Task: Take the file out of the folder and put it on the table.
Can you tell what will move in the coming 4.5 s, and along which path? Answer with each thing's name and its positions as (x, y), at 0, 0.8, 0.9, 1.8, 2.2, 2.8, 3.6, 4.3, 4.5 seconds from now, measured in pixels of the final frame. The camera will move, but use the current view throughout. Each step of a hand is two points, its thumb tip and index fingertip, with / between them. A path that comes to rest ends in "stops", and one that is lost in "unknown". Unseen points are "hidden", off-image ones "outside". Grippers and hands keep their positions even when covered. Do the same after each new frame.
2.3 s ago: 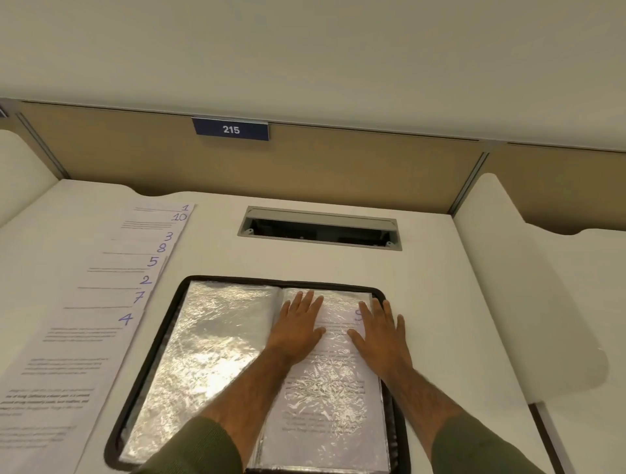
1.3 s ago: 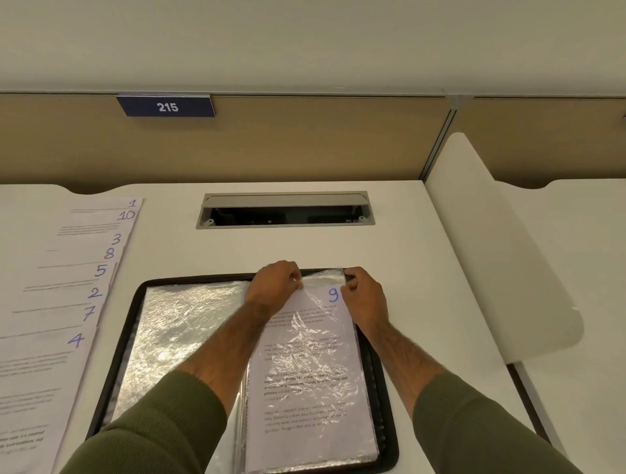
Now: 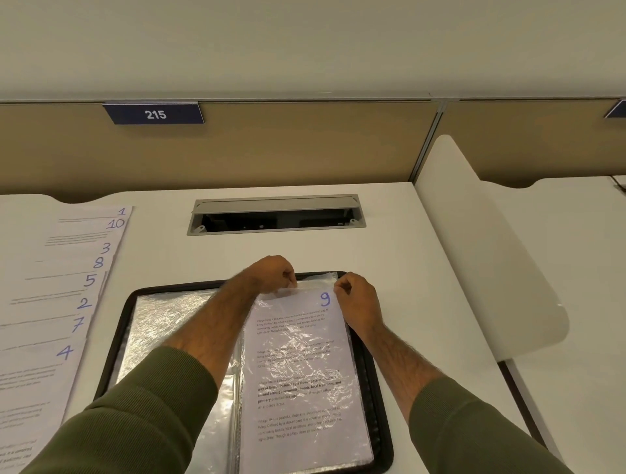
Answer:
printed sheet numbered 9: (301, 376) (300, 357) (299, 341) (304, 202) (293, 224) (132, 374) outside outside outside
left hand: (287, 284)/(291, 287) (289, 287)/(287, 284) (288, 272)/(287, 271) (267, 158)/(246, 129) (235, 231)/(238, 234) (41, 379)/(42, 398) outside outside outside
right hand: (338, 288)/(336, 289) (338, 275)/(337, 278) (341, 270)/(339, 271) (345, 212)/(343, 214) (331, 241)/(330, 245) (181, 362)/(182, 374) outside (27, 470)/outside (33, 464)/outside

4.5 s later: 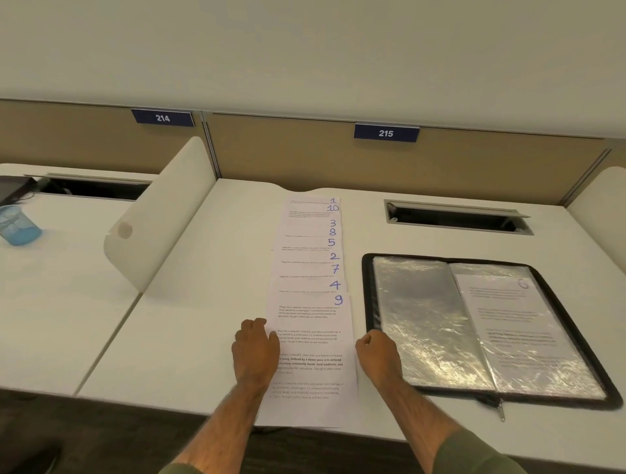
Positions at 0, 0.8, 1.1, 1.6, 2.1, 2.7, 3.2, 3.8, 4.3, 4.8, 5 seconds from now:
clear plastic sleeve: (521, 329) (521, 329) (521, 329) (521, 329) (521, 329) (522, 330) (522, 332) (517, 333) (507, 331) (504, 326) (473, 318)
left hand: (271, 330)/(264, 322) (458, 330)/(443, 300) (514, 330)/(493, 299) (528, 312)/(504, 285) (529, 311)/(512, 284) (539, 301)/(523, 292) (552, 300)/(540, 308) (556, 293)/(539, 315) (552, 293)/(536, 300) (528, 280)/(524, 291) (481, 269)/(473, 276)
right hand: (365, 341)/(363, 349) (516, 355)/(522, 349) (556, 322)/(553, 316) (534, 299)/(540, 276) (526, 281)/(527, 259) (559, 294)/(556, 297) (566, 302)/(558, 299) (561, 315)/(542, 312) (556, 321)/(544, 315) (568, 298)/(562, 283) (560, 291)/(550, 279)

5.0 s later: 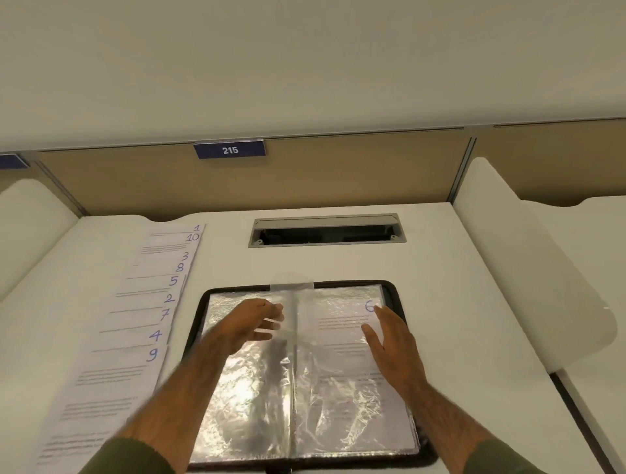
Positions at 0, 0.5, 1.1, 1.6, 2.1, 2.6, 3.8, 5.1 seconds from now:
printed sheet numbered 6: (350, 373) (350, 373) (350, 373) (350, 373) (350, 373) (346, 372) (339, 317) (305, 237)
clear plastic sleeve: (279, 366) (236, 373) (240, 366) stops
left hand: (281, 308)/(280, 315) (186, 346)/(184, 349) (321, 306)/(319, 284) (336, 292)/(336, 284) (343, 287)/(341, 286) (340, 291)/(338, 289) (332, 254)/(331, 256) (255, 244)/(262, 254)
right hand: (367, 324)/(373, 306) (361, 329)/(364, 309) (371, 299)/(381, 290) (374, 297)/(372, 297) (377, 291)/(375, 293) (377, 288)/(375, 291) (375, 272)/(375, 278) (343, 247)/(339, 249)

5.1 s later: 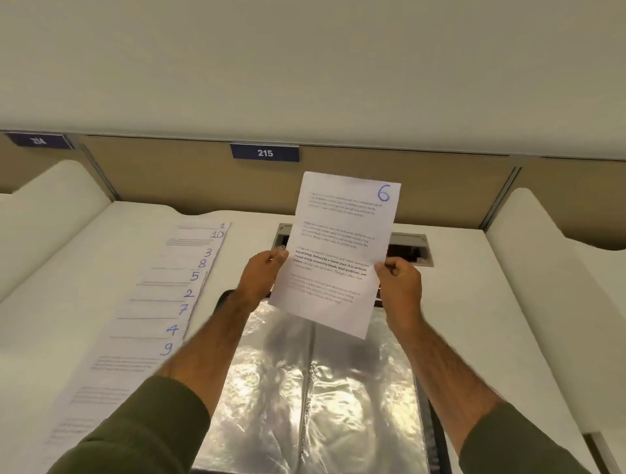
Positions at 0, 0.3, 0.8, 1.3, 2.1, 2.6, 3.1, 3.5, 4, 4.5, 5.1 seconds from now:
printed sheet numbered 6: (335, 252) (233, 297) (95, 332) (13, 356) outside outside stops
bunch of clear plastic sleeves: (259, 386) (259, 386) (259, 386) (259, 386) (259, 386) (259, 386) (259, 386) (259, 386) (259, 386) (253, 380) (245, 385)
left hand: (284, 253)/(289, 264) (195, 291)/(193, 303) (34, 332)/(26, 347) outside outside outside (113, 386)/(120, 355) (235, 401)/(202, 372) (241, 396)/(193, 370) (221, 405)/(192, 394) (192, 403)/(189, 395)
right hand: (375, 268)/(370, 269) (279, 301)/(274, 303) (126, 330)/(125, 339) (43, 349)/(35, 350) (29, 379)/(26, 373) (31, 380)/(41, 372) (208, 403)/(237, 391) (343, 427)/(372, 404) (354, 428)/(376, 408) (327, 411)/(340, 391) (191, 342)/(226, 339)

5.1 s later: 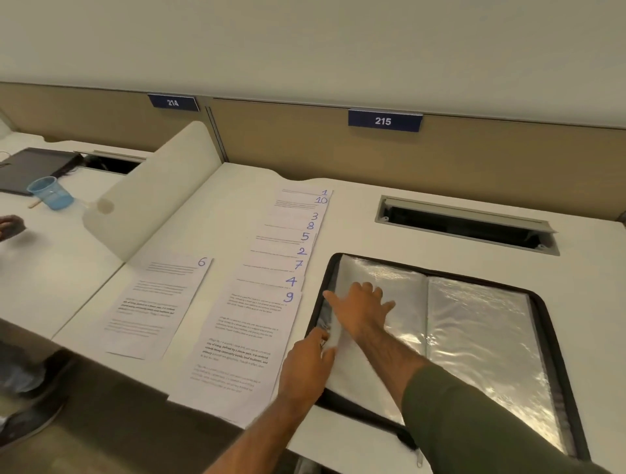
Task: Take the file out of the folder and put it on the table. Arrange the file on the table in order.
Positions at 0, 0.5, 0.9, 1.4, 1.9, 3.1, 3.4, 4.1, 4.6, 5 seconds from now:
bunch of clear plastic sleeves: (377, 337) (403, 335) (477, 359) (528, 365) stops
left hand: (336, 343)/(330, 336) (406, 347)/(407, 337) (455, 344)/(441, 309) (471, 367)/(442, 324) (506, 376)/(473, 328) (539, 377)/(507, 331) (521, 366)/(494, 327) (362, 356)/(332, 318) (231, 363)/(216, 322) (195, 358)/(192, 315)
right hand: (327, 292)/(351, 295) (407, 279)/(415, 278) (529, 317)/(529, 316) (528, 354)/(550, 339) (541, 371)/(563, 355) (559, 324)/(581, 308) (524, 333)/(546, 323) (406, 334)/(427, 307) (274, 357)/(310, 322) (255, 344)/(290, 317)

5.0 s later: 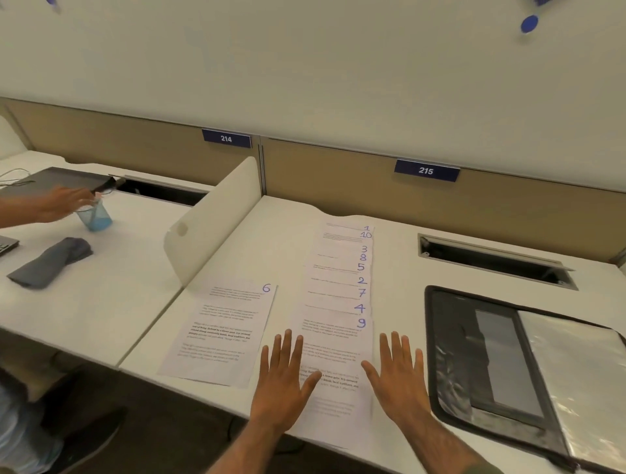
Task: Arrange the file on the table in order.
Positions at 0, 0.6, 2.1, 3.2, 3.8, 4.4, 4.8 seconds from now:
printed sheet numbered 1: (348, 225) (348, 225) (348, 225) (361, 223) (380, 182) (316, 200) (282, 205)
left hand: (320, 374)/(299, 334) (323, 298)/(309, 272) (330, 279)/(321, 262) (330, 274)/(322, 254) (320, 232)/(312, 225) (279, 205)/(274, 215) (251, 210)/(249, 213)
right hand: (360, 363)/(382, 338) (361, 306)/(380, 288) (354, 223)/(371, 220) (385, 214)/(385, 216) (410, 156)/(409, 158) (351, 176)/(349, 178) (298, 231)/(298, 232)

